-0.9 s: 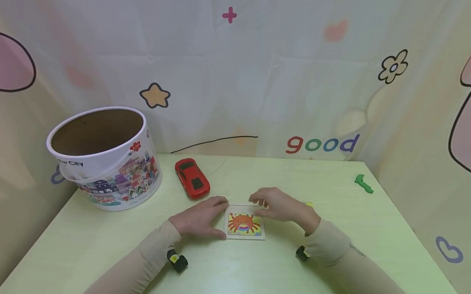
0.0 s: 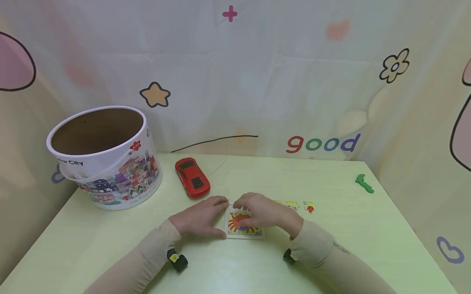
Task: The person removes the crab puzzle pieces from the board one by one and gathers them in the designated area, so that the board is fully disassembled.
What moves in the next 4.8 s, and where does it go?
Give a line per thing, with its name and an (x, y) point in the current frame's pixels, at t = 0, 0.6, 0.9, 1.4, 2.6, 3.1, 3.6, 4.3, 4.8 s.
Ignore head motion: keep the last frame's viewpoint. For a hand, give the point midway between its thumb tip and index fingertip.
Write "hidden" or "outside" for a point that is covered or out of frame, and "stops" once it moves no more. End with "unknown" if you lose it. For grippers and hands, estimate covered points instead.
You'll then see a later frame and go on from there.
orange and yellow crab puzzle piece: (233, 219) (233, 219) (233, 218) (235, 217) (237, 214) (239, 213) (239, 212) (247, 210) (257, 210)
right hand: (238, 211) (235, 214) (235, 216) (235, 217) (234, 213) (235, 212) (235, 211) (244, 207) (255, 206)

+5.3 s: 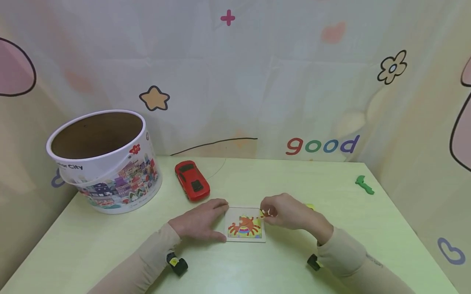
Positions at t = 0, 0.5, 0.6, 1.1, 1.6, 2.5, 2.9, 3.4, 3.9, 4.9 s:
orange and yellow crab puzzle piece: (266, 215) (272, 218) (274, 217) (280, 218) (280, 220) (280, 223) (279, 223) hidden hidden hidden
right hand: (263, 213) (270, 215) (271, 215) (278, 217) (278, 220) (278, 222) (276, 219) (266, 213) (257, 214) (246, 217)

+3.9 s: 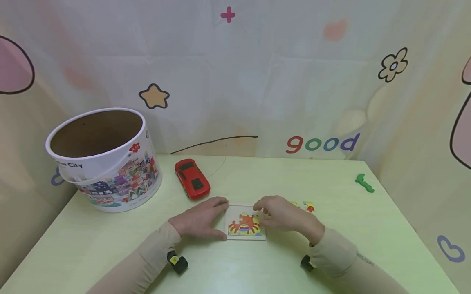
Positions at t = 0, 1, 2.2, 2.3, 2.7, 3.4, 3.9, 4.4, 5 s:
orange crab face puzzle piece: (246, 220) (246, 220) (245, 219) (245, 218) (245, 218) (247, 218) (248, 216) (248, 216) (255, 214)
right hand: (257, 212) (246, 215) (243, 216) (243, 216) (244, 218) (243, 217) (244, 215) (244, 215) (253, 212)

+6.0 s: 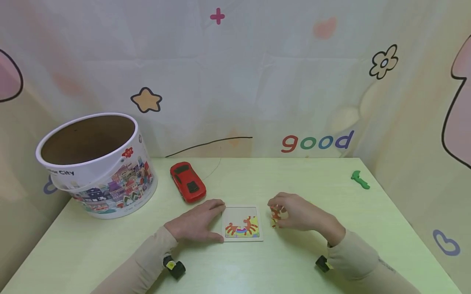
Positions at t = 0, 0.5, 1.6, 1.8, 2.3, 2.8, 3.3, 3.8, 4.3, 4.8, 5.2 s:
orange crab face puzzle piece: (277, 214) (285, 214) (294, 219) (294, 220) (294, 221) (294, 221) (294, 221) (293, 221) hidden hidden hidden
right hand: (272, 212) (279, 212) (290, 219) (289, 220) (290, 220) (289, 220) (287, 218) (282, 216) (274, 216) (266, 213) (259, 213)

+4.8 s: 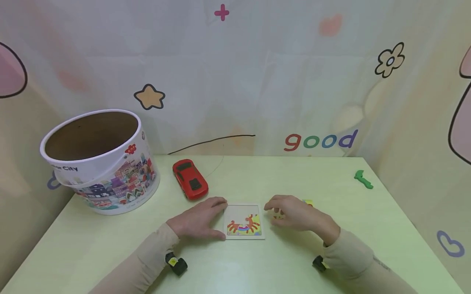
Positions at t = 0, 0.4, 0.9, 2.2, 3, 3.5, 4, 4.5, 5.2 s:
right hand: (268, 212) (261, 212) (255, 215) (250, 218) (251, 219) (251, 219) (252, 216) (251, 215) (254, 211)

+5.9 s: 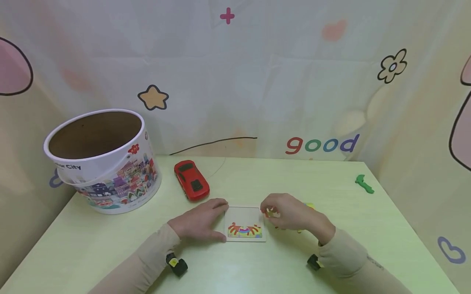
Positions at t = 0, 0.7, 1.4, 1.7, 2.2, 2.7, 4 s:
yellow and orange crab puzzle piece: (271, 213) (284, 213) (294, 213) (299, 213) (306, 214) (312, 216) (314, 225)
right hand: (265, 212) (277, 212) (287, 213) (290, 213) (297, 213) (304, 215) (308, 222)

